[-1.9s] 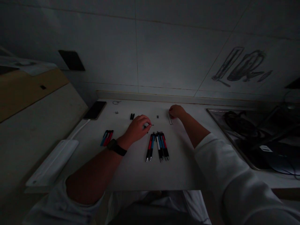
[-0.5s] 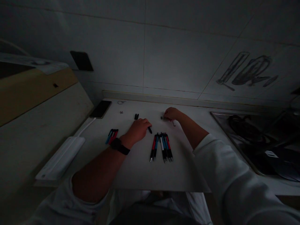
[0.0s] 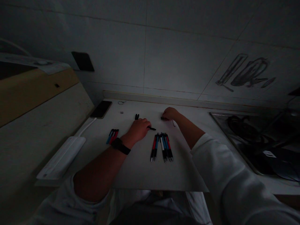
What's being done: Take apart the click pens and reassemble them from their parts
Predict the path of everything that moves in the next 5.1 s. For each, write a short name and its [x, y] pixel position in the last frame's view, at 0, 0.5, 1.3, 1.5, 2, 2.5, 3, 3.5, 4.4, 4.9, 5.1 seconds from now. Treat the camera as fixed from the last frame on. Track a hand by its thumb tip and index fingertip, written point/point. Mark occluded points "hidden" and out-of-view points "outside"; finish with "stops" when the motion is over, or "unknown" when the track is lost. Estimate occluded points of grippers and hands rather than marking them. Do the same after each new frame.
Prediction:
black pen grip section: [152, 129] [156, 124] [160, 124] [159, 124] [159, 123] [160, 124] [161, 124] [160, 126] stops
silver pen tip: hidden hidden [156, 123] [155, 123] [155, 123] [156, 123] [129, 106] hidden hidden hidden hidden
left hand: [149, 128]/[151, 129] [152, 125]/[154, 124] [155, 125]/[156, 124] [154, 123]/[155, 124] [154, 123]/[154, 123] [154, 123]/[154, 124] [129, 106]/[130, 106] unknown
right hand: [161, 118]/[163, 118] [162, 116]/[162, 120] [163, 123]/[163, 128] [161, 126]/[161, 125] [160, 127]/[160, 121] [161, 125]/[160, 124] [161, 126]/[161, 125] [160, 128]/[159, 126] [159, 129]/[158, 128] stops

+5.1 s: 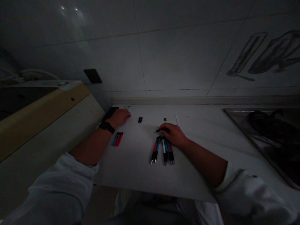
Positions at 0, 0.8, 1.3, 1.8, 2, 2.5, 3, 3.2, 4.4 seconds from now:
black pen grip section: [160, 129] [160, 129] [160, 130] [147, 120] [141, 118] [142, 120] [142, 120] [142, 121] hidden
red click pen barrel: [170, 146] [170, 146] [170, 146] [170, 146] [170, 146] [170, 146] [170, 146] [171, 146] [157, 124]
black pen grip section: [172, 156] [172, 156] [172, 156] [172, 156] [172, 156] [172, 156] [172, 156] [172, 156] [167, 124]
right hand: [161, 131]/[159, 131] [161, 131]/[159, 130] [162, 131]/[163, 118] [164, 128]/[163, 117] [164, 129]/[161, 119] [164, 130]/[160, 122] [168, 132]/[166, 129] [171, 139]/[168, 133] [171, 124]/[170, 126]

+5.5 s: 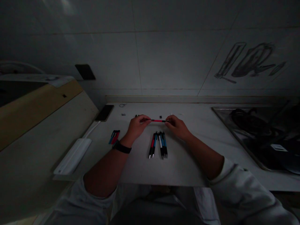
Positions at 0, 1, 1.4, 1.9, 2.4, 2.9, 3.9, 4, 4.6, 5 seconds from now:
red click pen barrel: [156, 121] [156, 121] [157, 121] [151, 117] [148, 124] [147, 122] [122, 137] [122, 137] [117, 138] [118, 138]
black pen grip section: [165, 121] [165, 123] [166, 123] [171, 121] [171, 123] [170, 124] [171, 124] [171, 124] [171, 122] [172, 121]
left hand: [150, 121]/[150, 120] [151, 121]/[150, 120] [152, 122]/[151, 120] [146, 116]/[143, 115] [147, 121]/[147, 120] [146, 120]/[146, 117] [126, 131]/[124, 132] [127, 131]/[124, 131] [121, 133]/[120, 132] [147, 127]/[147, 125]

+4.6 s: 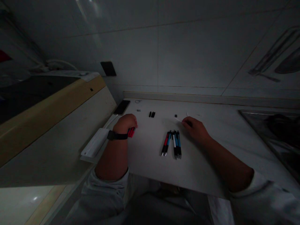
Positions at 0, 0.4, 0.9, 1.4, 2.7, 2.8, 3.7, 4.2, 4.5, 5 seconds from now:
black pen grip section: [188, 122] [190, 121] [175, 124] [170, 125] [171, 124] [171, 123] [170, 123] [170, 123] [169, 121] [167, 118]
thin white ink refill: [178, 121] [181, 120] [187, 118] [188, 118] [195, 105] [193, 115] [191, 118] stops
left hand: [135, 127]/[135, 127] [162, 125]/[161, 123] [175, 128]/[174, 125] [173, 127]/[171, 124] [173, 126]/[170, 124] [173, 126]/[170, 124] [173, 126]/[170, 123] [173, 125]/[170, 123] [173, 123]/[169, 121] [170, 120]/[166, 118]
right hand: [183, 123]/[182, 124] [184, 119]/[185, 121] [178, 121]/[180, 123] [185, 116]/[185, 119] [193, 108]/[192, 106] [192, 112]/[191, 109] [192, 116]/[191, 114] [194, 119]/[190, 116] [188, 115]/[186, 112] [172, 117]/[172, 117]

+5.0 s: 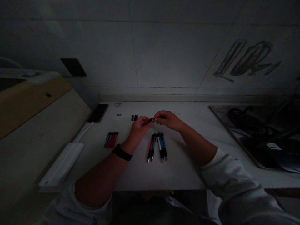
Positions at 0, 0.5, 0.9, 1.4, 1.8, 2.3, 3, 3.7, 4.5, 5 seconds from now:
black pen grip section: [150, 121] [143, 115] [144, 115] [144, 115] [142, 114] [141, 113] [143, 115] [144, 115] [144, 115] [155, 126]
small dark pen connector: [154, 119] [162, 114] [160, 116] stops
left hand: [153, 123]/[149, 121] [147, 118]/[144, 116] [147, 118]/[143, 116] [147, 118]/[144, 116] [146, 117]/[142, 115] [145, 116]/[141, 114] [146, 117]/[143, 116] [147, 118]/[144, 117] [147, 118]/[144, 117] [156, 128]/[155, 127]
right hand: [155, 119]/[155, 119] [163, 113]/[163, 114] [163, 115]/[162, 115] [162, 116]/[162, 116] [161, 115]/[160, 114] [147, 126]/[149, 125] [189, 105]/[188, 104] [185, 114]/[183, 113] [187, 115]/[185, 111] [159, 126]/[160, 128]

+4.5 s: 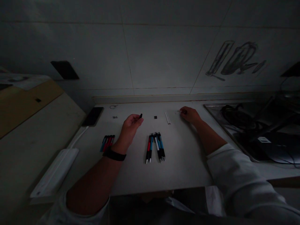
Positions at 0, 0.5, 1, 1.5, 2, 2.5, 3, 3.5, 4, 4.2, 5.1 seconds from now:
black pen grip section: [140, 116] [151, 126] [154, 124] [154, 124] [154, 124] [154, 124] [157, 121] [154, 127] stops
silver pen tip: hidden hidden [147, 125] [149, 125] [149, 125] [149, 125] [147, 121] [118, 114] [118, 115] [119, 115] [120, 117]
left hand: [143, 119]/[141, 118] [152, 129]/[152, 127] [150, 127]/[151, 123] [149, 125]/[149, 126] [150, 126]/[149, 126] [150, 125]/[149, 126] [146, 122]/[145, 122] [116, 113]/[117, 113] [117, 116]/[118, 116] [117, 116]/[118, 117] [153, 135]/[163, 124]
right hand: [182, 114]/[180, 111] [156, 127]/[156, 128] [157, 124]/[158, 129] [157, 126]/[156, 126] [157, 125]/[157, 126] [156, 126]/[156, 124] [159, 124]/[159, 122] [157, 128]/[156, 126] [157, 128]/[155, 127] [157, 129]/[155, 127] [157, 129]/[156, 120]

